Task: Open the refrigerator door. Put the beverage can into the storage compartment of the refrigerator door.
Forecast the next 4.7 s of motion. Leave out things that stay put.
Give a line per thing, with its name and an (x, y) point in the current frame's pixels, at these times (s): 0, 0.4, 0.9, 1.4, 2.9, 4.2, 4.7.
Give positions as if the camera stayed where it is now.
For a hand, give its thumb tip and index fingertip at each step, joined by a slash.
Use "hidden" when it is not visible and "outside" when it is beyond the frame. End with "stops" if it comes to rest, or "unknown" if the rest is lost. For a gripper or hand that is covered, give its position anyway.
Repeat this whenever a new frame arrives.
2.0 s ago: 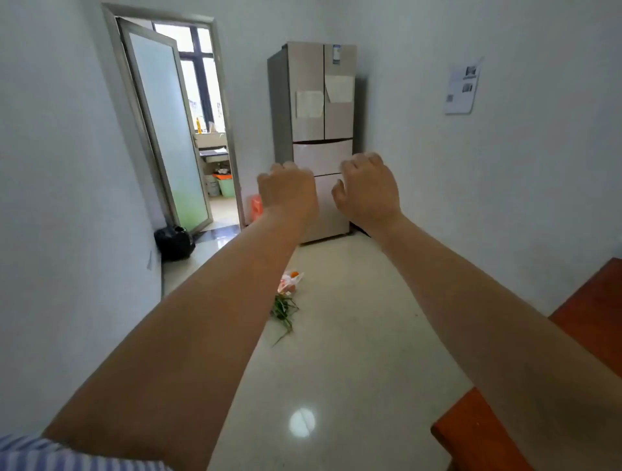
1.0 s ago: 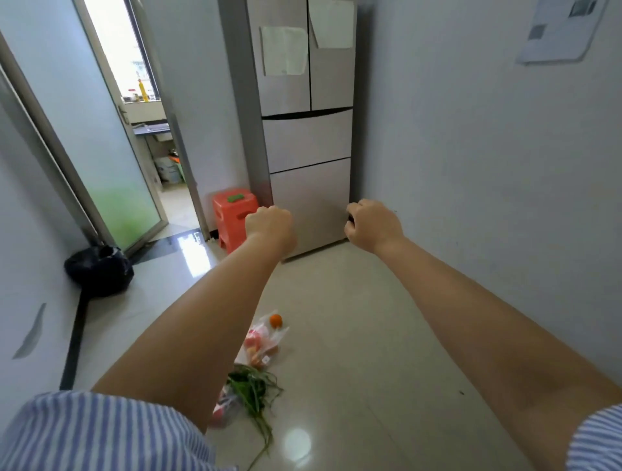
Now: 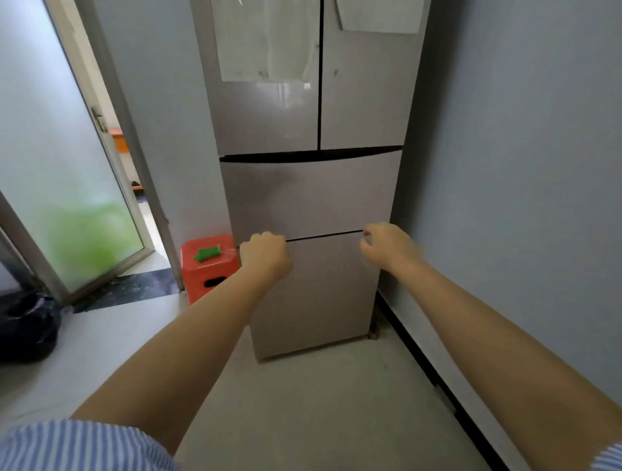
left upper refrigerator door: (264, 73) (264, 73) (264, 64) (280, 73) hidden hidden hidden
right upper refrigerator door: (369, 73) (369, 73) (371, 68) (387, 80) hidden hidden hidden
left hand: (282, 253)/(275, 246) (307, 171)/(306, 179) (296, 137)/(296, 147) (282, 152)/(291, 149) outside outside outside
right hand: (367, 236)/(368, 237) (353, 155)/(353, 167) (333, 136)/(331, 148) (362, 149)/(356, 156) outside outside outside

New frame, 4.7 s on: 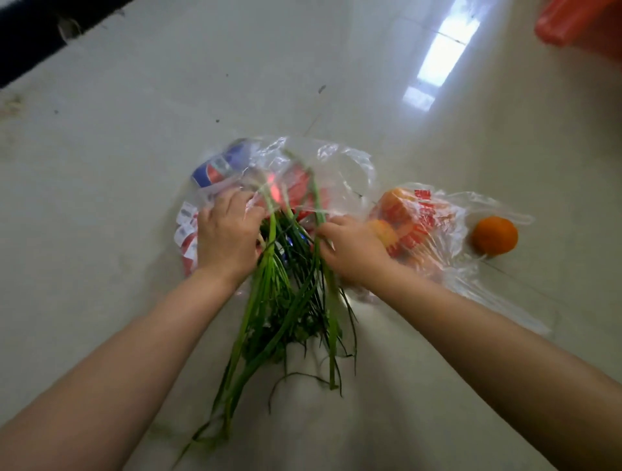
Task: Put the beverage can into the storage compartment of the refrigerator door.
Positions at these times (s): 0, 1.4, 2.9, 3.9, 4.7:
red Coca-Cola can: (190, 243) (190, 243) (190, 243) (221, 283) hidden
blue Pepsi can: hidden (292, 240) (297, 246) (276, 248) (496, 7)
clear plastic bag: (272, 194) (250, 226) (249, 224) (259, 228) (259, 228)
left hand: (231, 258)/(248, 231) (189, 251)/(189, 246) (216, 230)/(221, 239) (228, 304)/(224, 259) unknown
right hand: (317, 231)/(315, 227) (238, 265)/(242, 254) (267, 305)/(261, 291) (270, 270)/(263, 221) unknown

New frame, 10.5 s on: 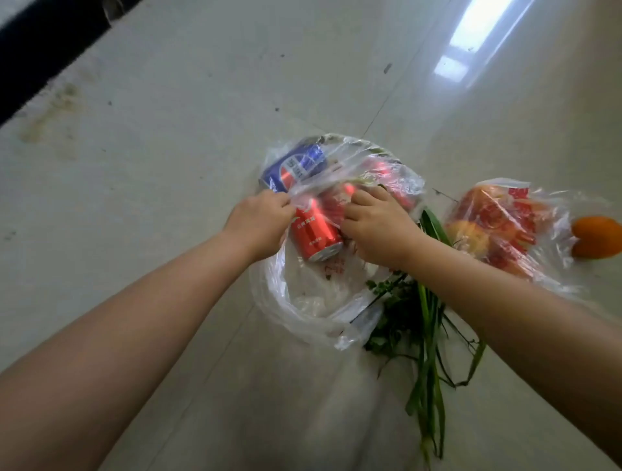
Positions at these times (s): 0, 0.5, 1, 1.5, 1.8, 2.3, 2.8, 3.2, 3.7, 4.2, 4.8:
red Coca-Cola can: (315, 230) (307, 231) (319, 285) (329, 268) (284, 246) (276, 240) (274, 240) (273, 239) hidden hidden hidden
red Coca-Cola can: (342, 202) (342, 202) (342, 202) (342, 202) (342, 202) (343, 202) (314, 276) (325, 271) hidden hidden hidden
left hand: (280, 232)/(285, 216) (266, 234)/(280, 204) (282, 271)/(291, 238) (329, 287)/(323, 230) (290, 263)/(281, 215) (285, 252)/(279, 210) (284, 255)/(274, 208) (284, 254)/(270, 211) unknown
right hand: (364, 253)/(351, 246) (296, 253)/(327, 226) (308, 308)/(330, 265) (333, 307)/(337, 247) (356, 242)/(368, 262) (335, 225)/(363, 196) (308, 296)/(327, 257) (302, 281)/(314, 235) unknown

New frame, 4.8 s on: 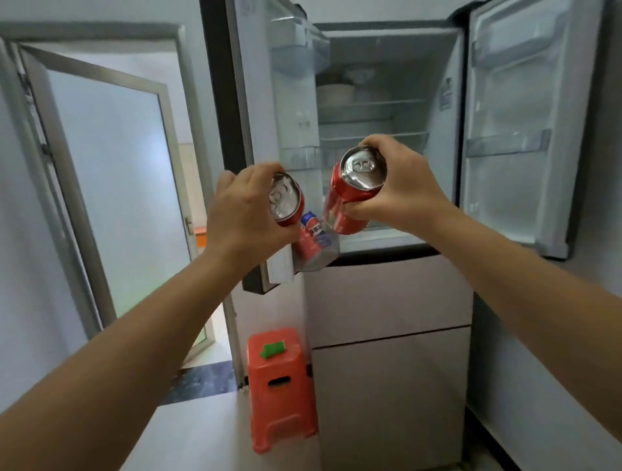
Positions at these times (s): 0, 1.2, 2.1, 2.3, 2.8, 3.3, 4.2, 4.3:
red Coca-Cola can: (286, 201) (300, 144) (306, 141) hidden hidden hidden hidden hidden
red Coca-Cola can: (354, 189) (319, 140) (331, 140) (358, 135) hidden hidden hidden hidden
left hand: (304, 221)/(279, 164) (310, 113)/(296, 120) (310, 127)/(299, 127) (310, 147)/(294, 143) outside outside outside outside
right hand: (341, 208)/(351, 149) (304, 120)/(295, 119) (318, 128)/(307, 125) (336, 126)/(317, 128) (225, 371)/(194, 371) outside outside outside

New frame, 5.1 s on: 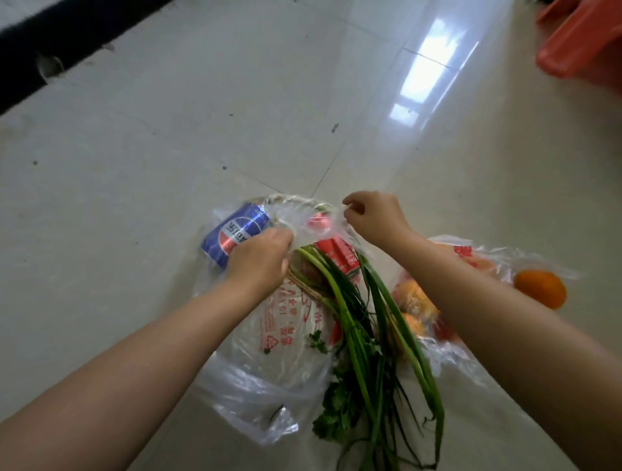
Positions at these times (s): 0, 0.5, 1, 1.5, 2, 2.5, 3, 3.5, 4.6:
red Coca-Cola can: (337, 256) (337, 256) (337, 256) (331, 249) (333, 251) (337, 267) (339, 274) (353, 238) hidden
blue Pepsi can: (234, 234) (234, 234) (234, 234) (234, 234) (234, 234) (237, 233) (257, 236) (286, 237) hidden
clear plastic bag: (282, 311) (273, 303) (258, 275) (262, 286) (258, 283) (270, 284) (270, 284) (270, 284) hidden
left hand: (294, 241)/(287, 236) (271, 225)/(265, 221) (164, 246)/(183, 233) (231, 220)/(245, 200) (208, 232)/(202, 223) (243, 267)/(212, 237) (252, 260)/(233, 224) (279, 258)/(256, 210) unknown
right hand: (350, 206)/(342, 199) (318, 233)/(296, 221) (314, 203)/(315, 205) (304, 218)/(296, 217) (300, 222)/(303, 215) (334, 292)/(329, 258) (336, 292)/(318, 242) (343, 253)/(345, 193) unknown

